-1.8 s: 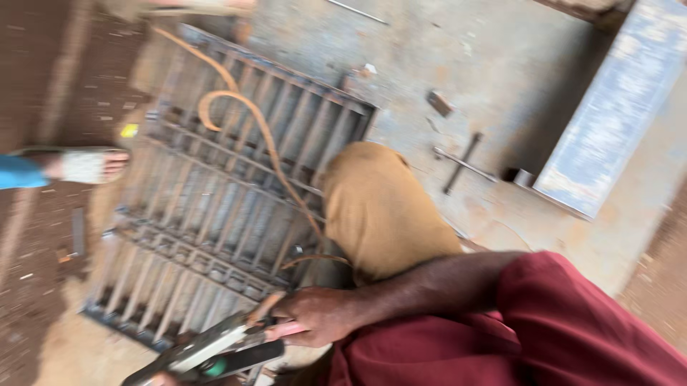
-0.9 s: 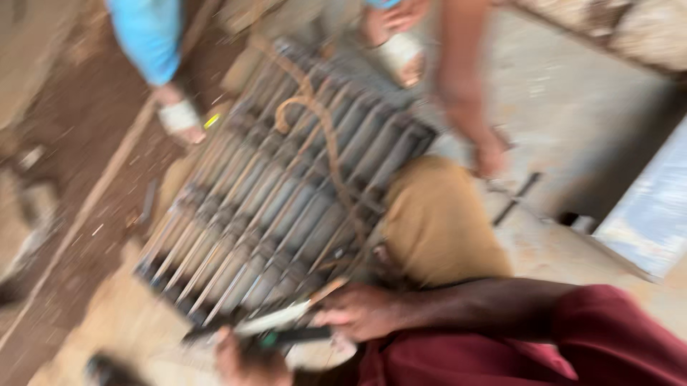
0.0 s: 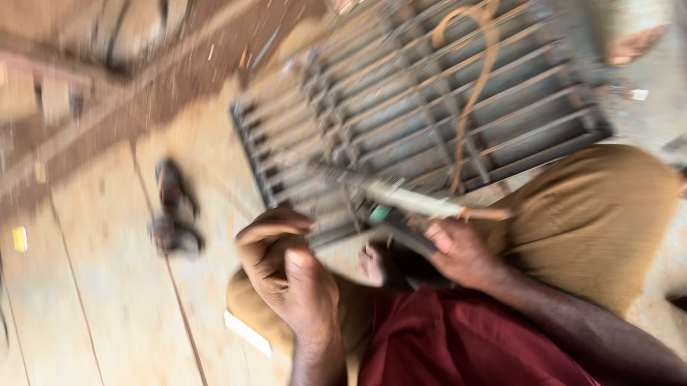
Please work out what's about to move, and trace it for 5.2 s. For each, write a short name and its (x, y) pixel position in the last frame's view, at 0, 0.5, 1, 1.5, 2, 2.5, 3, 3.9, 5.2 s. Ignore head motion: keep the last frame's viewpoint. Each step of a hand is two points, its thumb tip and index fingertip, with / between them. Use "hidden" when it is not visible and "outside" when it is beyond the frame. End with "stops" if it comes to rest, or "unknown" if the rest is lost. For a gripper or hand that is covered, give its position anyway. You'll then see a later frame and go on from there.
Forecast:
welding electrode holder with green spring cap: (395, 204) (407, 177) (384, 197) (380, 190) (374, 191) (373, 199) (380, 194) stops
pliers with pink handles: (435, 234) (441, 219) (426, 228) (420, 222) (416, 227) (420, 235) (426, 229) hidden hidden
left hand: (311, 242)/(287, 217) outside (331, 178)/(350, 169) (344, 165)/(351, 165) (335, 168)/(345, 167) (337, 181)/(345, 176) (341, 179)/(349, 172) outside (428, 96)/(406, 103)
right hand: (425, 247)/(426, 238) (426, 239)/(425, 216) (414, 242)/(420, 230) (420, 241)/(413, 219) (416, 244)/(407, 227) (418, 254)/(410, 227) (419, 246)/(407, 223) (414, 240)/(414, 226) (415, 241)/(418, 230)

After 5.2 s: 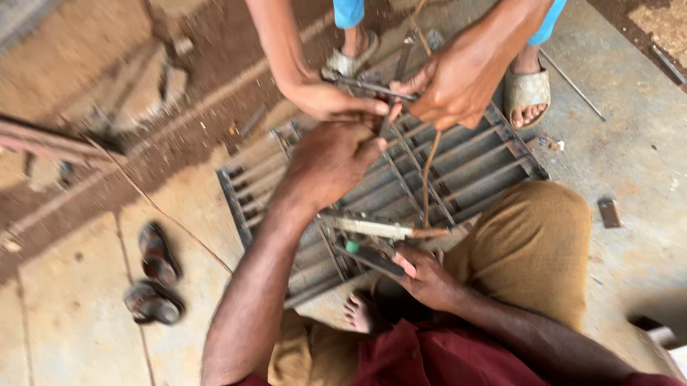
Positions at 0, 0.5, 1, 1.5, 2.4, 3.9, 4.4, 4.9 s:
welding electrode holder with green spring cap: (363, 231) (365, 223) (369, 220) (374, 226) (371, 226) (386, 198) (384, 199) (379, 199)
pliers with pink handles: hidden (407, 254) (410, 252) (416, 258) (413, 255) (429, 237) (424, 241) (423, 244)
left hand: (384, 145)/(369, 151) (306, 229)/(327, 208) (338, 205)/(344, 208) (344, 211)/(352, 213) (346, 211)/(349, 215) (359, 185)/(364, 189) (362, 185)/(366, 194) (354, 187)/(358, 193)
right hand: (393, 274)/(396, 263) (397, 275)/(397, 274) (399, 273)/(397, 269) (406, 277)/(404, 276) (403, 275)/(402, 279) (422, 254)/(418, 254) (417, 257)/(414, 260) (415, 253)/(411, 254)

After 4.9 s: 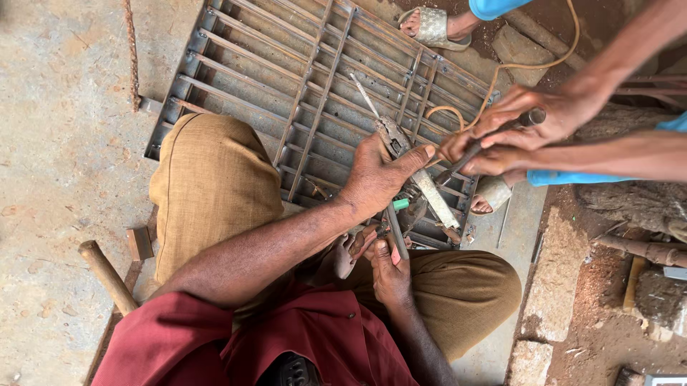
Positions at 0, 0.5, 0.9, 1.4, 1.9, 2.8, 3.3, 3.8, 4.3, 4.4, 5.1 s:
welding electrode holder with green spring cap: (414, 177) (412, 176) (415, 175) (421, 173) (425, 168) (419, 169) stops
left hand: (429, 152)/(416, 158) (424, 151)/(417, 152) (428, 148)/(419, 152) (437, 148)/(424, 149) (440, 141)/(427, 141) (433, 144)/(419, 149) (429, 138)/(423, 140) (420, 138)/(410, 142) (424, 136)/(415, 132) (424, 136)/(418, 135) (419, 137)/(413, 139)
right hand: (380, 240)/(370, 235) (378, 240)/(371, 233) (380, 239)/(369, 233) (384, 238)/(373, 230) (389, 231)/(379, 224) (382, 232)/(370, 226) (382, 230)/(371, 224) (381, 229)/(373, 224) (383, 230)/(376, 220) stops

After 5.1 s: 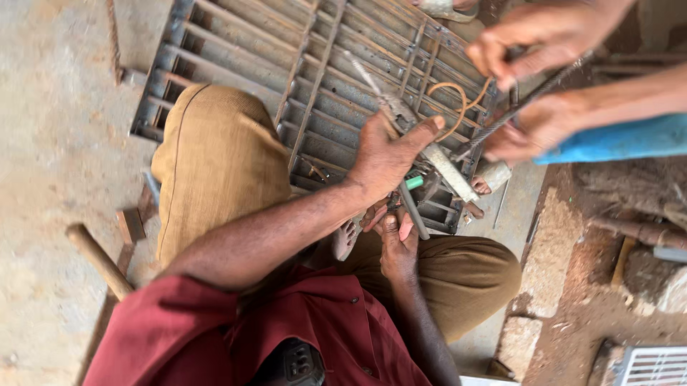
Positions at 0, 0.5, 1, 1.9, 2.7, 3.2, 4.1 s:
welding electrode holder with green spring cap: (429, 155) (434, 155) (425, 149) (312, 122) (353, 251) (328, 245) (316, 235)
pliers with pink handles: (401, 212) (404, 211) (400, 212) (455, 321) (504, 363) hidden hidden
left hand: (439, 124)/(431, 125) (440, 123)/(435, 124) (429, 121)/(422, 126) outside/(408, 1) (351, 222)/(333, 203) (343, 226)/(336, 221) (349, 216)/(342, 207)
right hand: (391, 214)/(385, 204) (393, 215)/(385, 207) (390, 220)/(377, 213) (437, 316)/(436, 319) (448, 309)/(455, 279) (349, 262)/(356, 254) (337, 240)/(335, 238)

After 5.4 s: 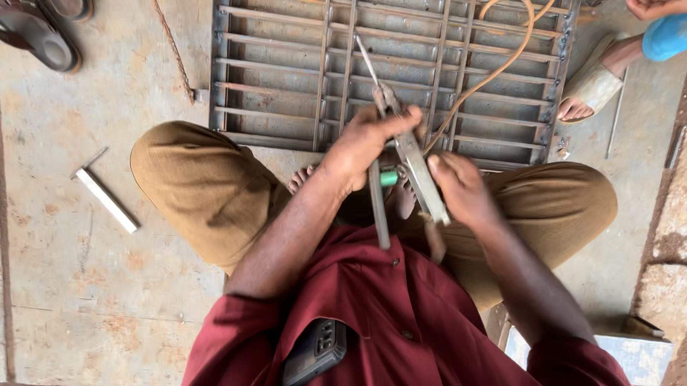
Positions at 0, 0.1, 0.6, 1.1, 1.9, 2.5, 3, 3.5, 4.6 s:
welding electrode holder with green spring cap: (406, 161) (405, 153) (362, 143) (353, 141) (389, 149) (393, 191) (410, 205) (418, 204) (419, 211)
left hand: (416, 108)/(417, 121) (399, 98)/(411, 109) (329, 79)/(347, 89) (311, 79)/(330, 87) (368, 105)/(387, 106) (387, 150)/(406, 159) (415, 159)/(428, 170) (425, 163)/(448, 174) (431, 168)/(454, 179)
right hand: (428, 161)/(416, 178) (433, 146)/(415, 165) (398, 176)/(394, 186) (403, 180)/(402, 169) (424, 176)/(414, 168) (411, 201)/(404, 201) (434, 219)/(420, 198) (452, 217)/(427, 203) (446, 227)/(444, 210)

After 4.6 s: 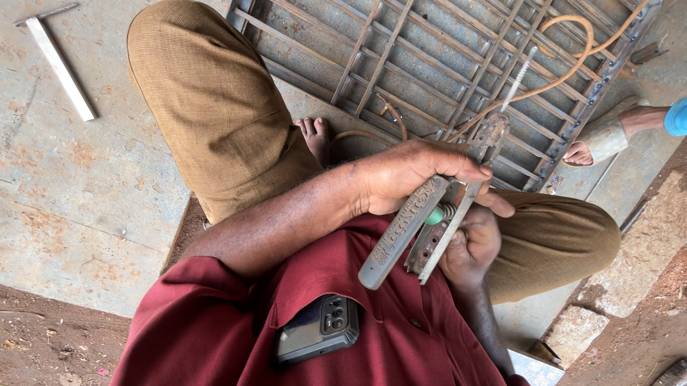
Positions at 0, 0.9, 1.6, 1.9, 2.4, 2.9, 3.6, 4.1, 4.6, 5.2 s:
welding electrode holder with green spring cap: (445, 209) (449, 222) (444, 216) (443, 216) (436, 218) (423, 224) (426, 188) (458, 135) (434, 129) (451, 123)
left hand: (482, 170)/(491, 189) (490, 192)/(513, 200) (481, 180)/(506, 189) (480, 177)/(501, 189) (474, 179)/(501, 199) (460, 180)/(486, 197) (456, 136)/(483, 157) (485, 79)/(509, 114) (425, 87)/(456, 119) (456, 106)/(461, 119)
right hand: (454, 231)/(455, 213) (469, 231)/(447, 218) (465, 242)/(448, 225) (443, 228)/(455, 222) (456, 240)/(425, 233) (437, 251)/(427, 236) (439, 201)/(439, 193) (454, 163)/(464, 135) (432, 159)/(442, 149) (587, 290)/(574, 280)

